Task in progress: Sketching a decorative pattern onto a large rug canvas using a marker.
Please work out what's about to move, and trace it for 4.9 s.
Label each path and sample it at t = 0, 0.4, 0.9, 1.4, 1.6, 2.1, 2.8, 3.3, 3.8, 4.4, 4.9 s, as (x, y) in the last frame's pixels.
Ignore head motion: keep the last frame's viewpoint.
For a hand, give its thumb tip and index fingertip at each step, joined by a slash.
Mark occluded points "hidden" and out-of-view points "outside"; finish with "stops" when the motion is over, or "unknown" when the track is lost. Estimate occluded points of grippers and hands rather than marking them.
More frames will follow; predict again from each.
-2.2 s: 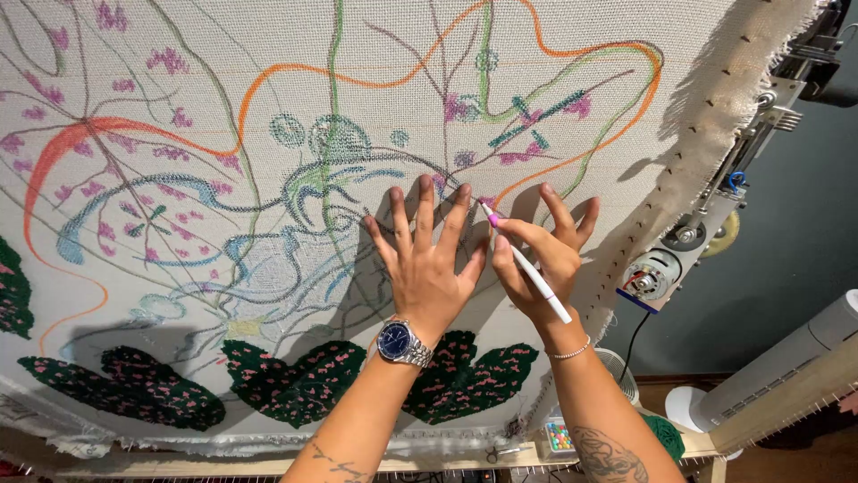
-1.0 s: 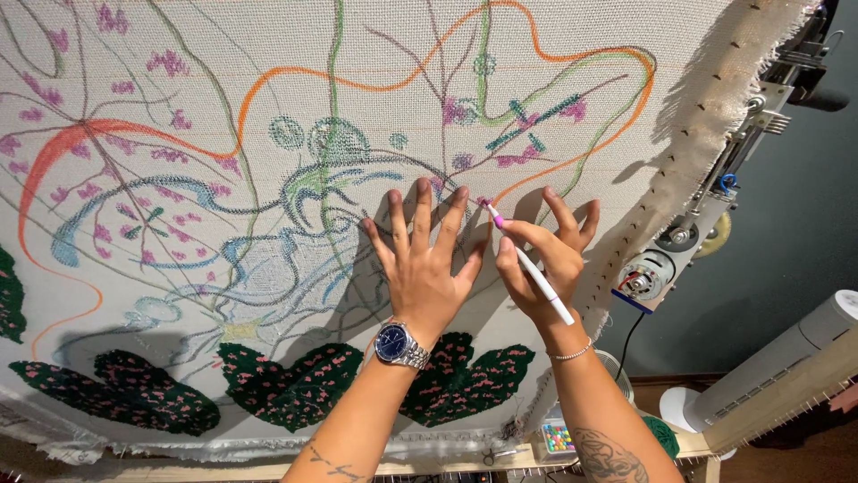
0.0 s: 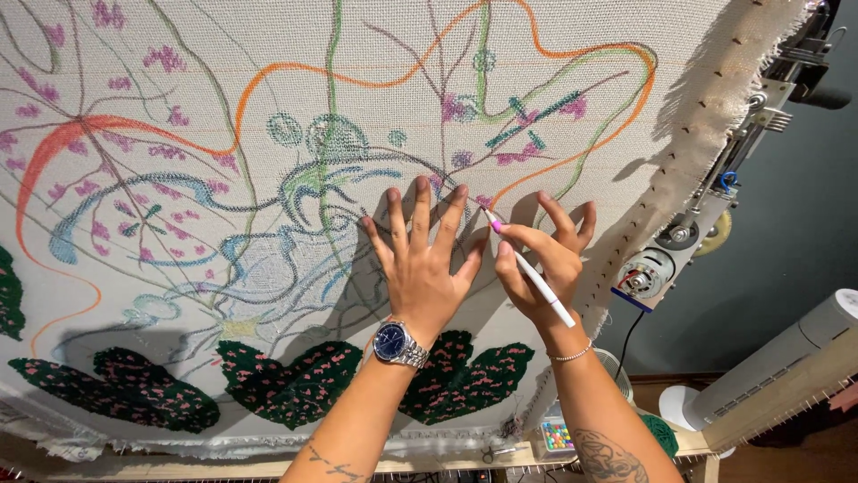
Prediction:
white marker with pink collar: (530, 268) (534, 271) (530, 270) (534, 271) (535, 273) (535, 273) (550, 276) (560, 268) stops
right hand: (503, 243)/(502, 232) (507, 245)/(506, 232) (504, 246)/(503, 233) (507, 247)/(506, 235) (509, 247)/(508, 236) (510, 250)/(508, 237) (530, 250)/(528, 236) (540, 243)/(542, 229) stops

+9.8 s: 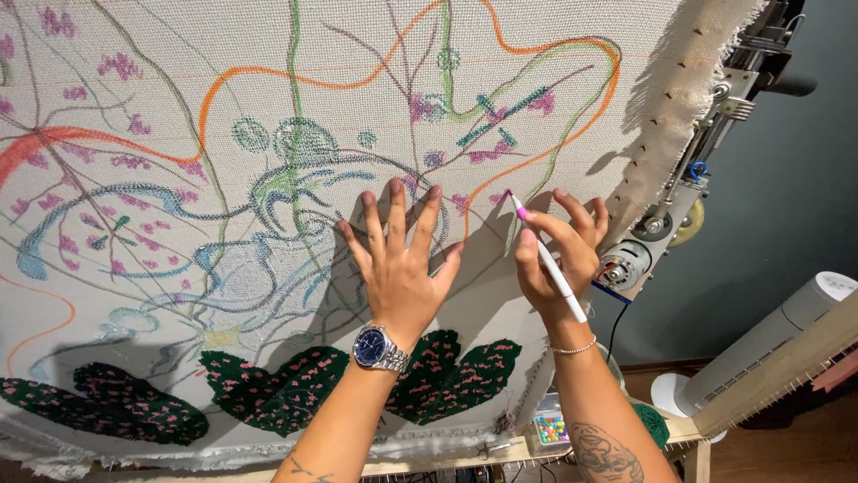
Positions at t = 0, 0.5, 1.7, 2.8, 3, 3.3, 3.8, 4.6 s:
white marker with pink collar: (547, 258) (548, 261) (550, 265) (547, 263) (547, 262) (549, 263) (534, 266) (524, 284)
right hand: (527, 233)/(528, 219) (529, 234)/(529, 221) (532, 238)/(532, 227) (530, 236)/(529, 222) (528, 235)/(529, 223) (529, 236)/(530, 224) (515, 241)/(514, 229) (502, 257)/(498, 247)

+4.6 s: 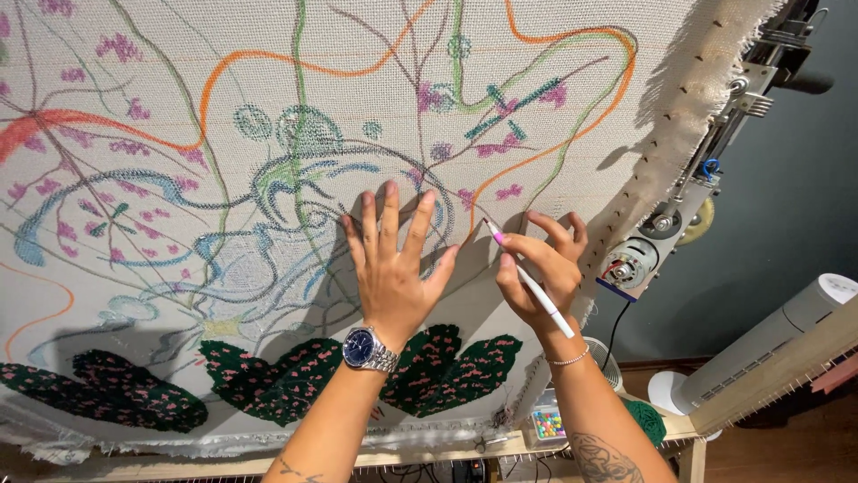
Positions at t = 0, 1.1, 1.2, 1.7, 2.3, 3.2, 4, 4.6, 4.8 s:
left hand: (453, 250)/(430, 197) (425, 248)/(383, 200) stops

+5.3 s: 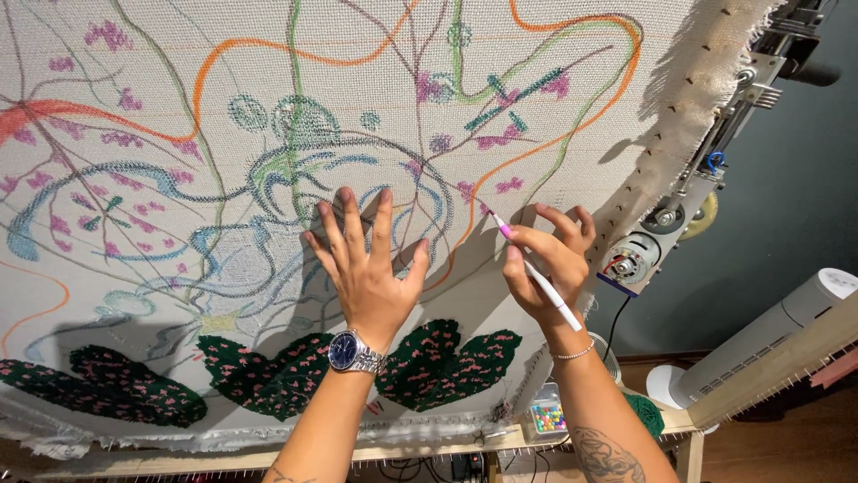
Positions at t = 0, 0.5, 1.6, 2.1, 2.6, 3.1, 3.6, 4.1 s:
white marker with pink collar: (534, 271) (534, 273) (536, 274) (541, 276) (546, 284) (533, 281) (481, 262) (480, 262)
left hand: (425, 246)/(386, 194) (424, 244)/(385, 193) (424, 246)/(387, 194) (424, 246)/(387, 194) (422, 248)/(388, 197) (387, 259)/(340, 215) (373, 264)/(309, 224) (372, 264)/(310, 224)
right hand: (514, 247)/(511, 236) (511, 251)/(510, 241) (514, 251)/(511, 242) (520, 252)/(517, 243) (524, 258)/(522, 247) (511, 257)/(512, 247) (455, 245)/(454, 233) (456, 244)/(453, 232)

